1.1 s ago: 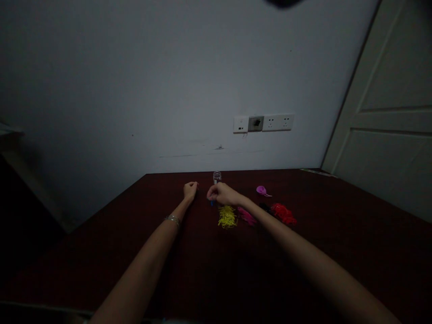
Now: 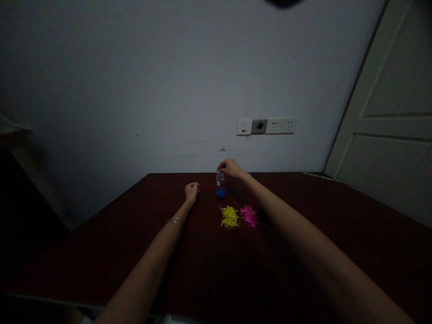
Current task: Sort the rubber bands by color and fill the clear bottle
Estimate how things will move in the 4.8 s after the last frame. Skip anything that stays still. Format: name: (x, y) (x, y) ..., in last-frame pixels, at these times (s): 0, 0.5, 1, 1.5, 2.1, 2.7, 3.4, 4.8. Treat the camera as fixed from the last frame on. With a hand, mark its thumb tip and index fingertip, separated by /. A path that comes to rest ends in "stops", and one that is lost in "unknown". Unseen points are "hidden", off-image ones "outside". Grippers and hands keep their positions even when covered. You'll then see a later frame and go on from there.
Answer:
clear bottle: (221, 185) (221, 185) (221, 185) (221, 185) (232, 185) (246, 187) (243, 187) (242, 188)
left hand: (197, 184)/(200, 186) (197, 184)/(200, 187) (199, 183)/(201, 186) (218, 193)/(216, 183) (235, 190)/(233, 186) (249, 194)/(247, 190) (246, 194)/(244, 189) (214, 179)/(219, 185)
right hand: (220, 171)/(218, 171) (222, 172)/(217, 171) (231, 171)/(227, 171) (255, 198)/(251, 200) (255, 213)/(249, 218) (251, 216)/(247, 221) (246, 217)/(241, 219) (230, 216)/(226, 215)

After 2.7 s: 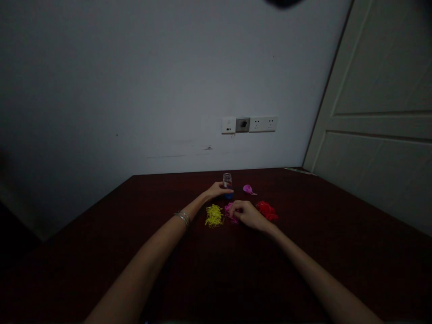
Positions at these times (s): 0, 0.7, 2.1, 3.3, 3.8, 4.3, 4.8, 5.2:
bunch of yellow rubber bands: hidden hidden (212, 213) (212, 209) (222, 182) (224, 173) (225, 177) (225, 178)
left hand: (233, 192)/(232, 188) (231, 192)/(229, 187) (200, 179)/(206, 184) (203, 181)/(207, 186) stops
right hand: (235, 214)/(231, 219) (230, 215)/(226, 217) (214, 215)/(211, 214) (214, 207)/(212, 208) (222, 179)/(220, 180) (225, 171)/(223, 172) stops

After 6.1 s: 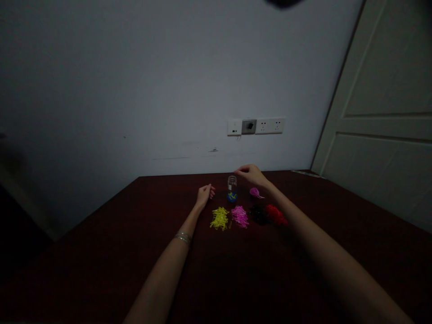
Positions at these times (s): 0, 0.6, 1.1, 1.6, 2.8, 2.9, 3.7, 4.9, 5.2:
bunch of yellow rubber bands: hidden hidden (223, 212) (220, 210) (227, 174) (230, 174) (231, 175) hidden hidden
left hand: (211, 184)/(214, 190) (216, 193)/(219, 197) (223, 214)/(224, 210) (220, 209)/(221, 209) (225, 171)/(226, 173) (227, 172)/(228, 173) (229, 175)/(231, 176) (208, 183)/(210, 188) (209, 184)/(211, 189)
right hand: (235, 172)/(235, 176) (245, 180)/(243, 184) (243, 171)/(241, 175) (244, 170)/(242, 175) (246, 168)/(244, 173) (246, 167)/(244, 173) (245, 168)/(244, 174) (222, 227)/(217, 220) (223, 223)/(218, 220)

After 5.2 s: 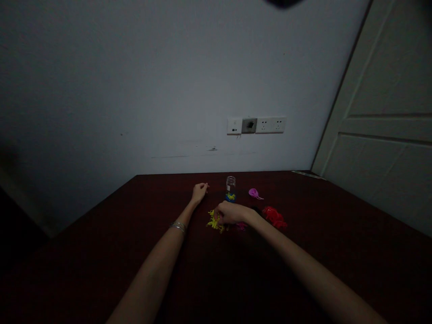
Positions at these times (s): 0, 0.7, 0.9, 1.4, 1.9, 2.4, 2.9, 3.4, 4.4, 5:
bunch of yellow rubber bands: (217, 216) (216, 208) (216, 210) (223, 186) (228, 175) (231, 176) (231, 177) (229, 195) hidden hidden
left hand: (207, 183)/(209, 188) (206, 183)/(208, 188) (207, 183)/(209, 188) (207, 183)/(210, 188) (207, 183)/(209, 188) (208, 184)/(209, 188) (208, 184)/(210, 189) (207, 184)/(210, 188) (214, 202)/(215, 200) (211, 216)/(216, 212)
right hand: (221, 224)/(216, 221) (217, 207)/(214, 207) (217, 208)/(214, 208) (223, 185)/(221, 186) (231, 174)/(228, 174) (232, 177)/(229, 176) (232, 177)/(229, 174) (234, 176)/(230, 175) (248, 210)/(245, 211) (244, 216)/(240, 218)

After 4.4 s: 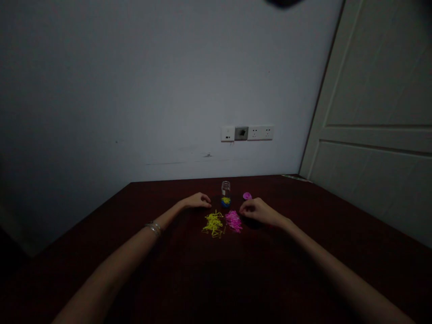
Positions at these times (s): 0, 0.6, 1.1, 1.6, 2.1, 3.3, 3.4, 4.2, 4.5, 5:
bunch of yellow rubber bands: hidden (211, 216) (212, 217) (209, 205) (214, 179) (226, 183) (226, 184) (226, 199) hidden hidden
left hand: (211, 207)/(211, 205) (207, 221)/(212, 218) (208, 219)/(212, 219) (204, 206)/(208, 206) (210, 181)/(212, 181) (222, 183)/(223, 183) (222, 184)/(223, 183) (204, 184)/(205, 186) (197, 191)/(197, 194) (197, 193)/(198, 195)
right hand: (243, 213)/(241, 215) (239, 220)/(236, 221) (239, 224)/(235, 226) (239, 225)/(236, 227) (240, 225)/(237, 228) (241, 225)/(237, 227) (241, 225)/(237, 227) (241, 224)/(237, 226) (238, 223)/(234, 223) (220, 223)/(215, 217)

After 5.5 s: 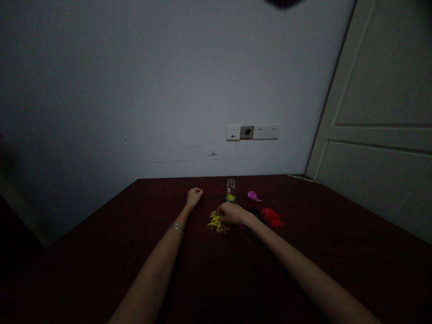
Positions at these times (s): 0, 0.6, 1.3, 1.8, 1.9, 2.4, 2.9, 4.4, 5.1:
bunch of yellow rubber bands: (219, 214) (220, 211) (221, 215) (229, 178) (230, 177) (230, 181) (231, 196) hidden hidden
left hand: (202, 191)/(203, 193) (202, 190)/(203, 194) (201, 188)/(203, 193) (201, 186)/(203, 193) (201, 186)/(203, 193) (200, 186)/(203, 193) (203, 191)/(205, 194) (224, 211)/(229, 211) (217, 204)/(219, 206)
right hand: (221, 219)/(219, 218) (222, 210)/(219, 211) (221, 214)/(219, 215) (229, 178)/(228, 180) (230, 176)/(230, 178) (231, 179)/(229, 179) (236, 178)/(233, 179) (234, 201)/(233, 186) (223, 201)/(226, 193)

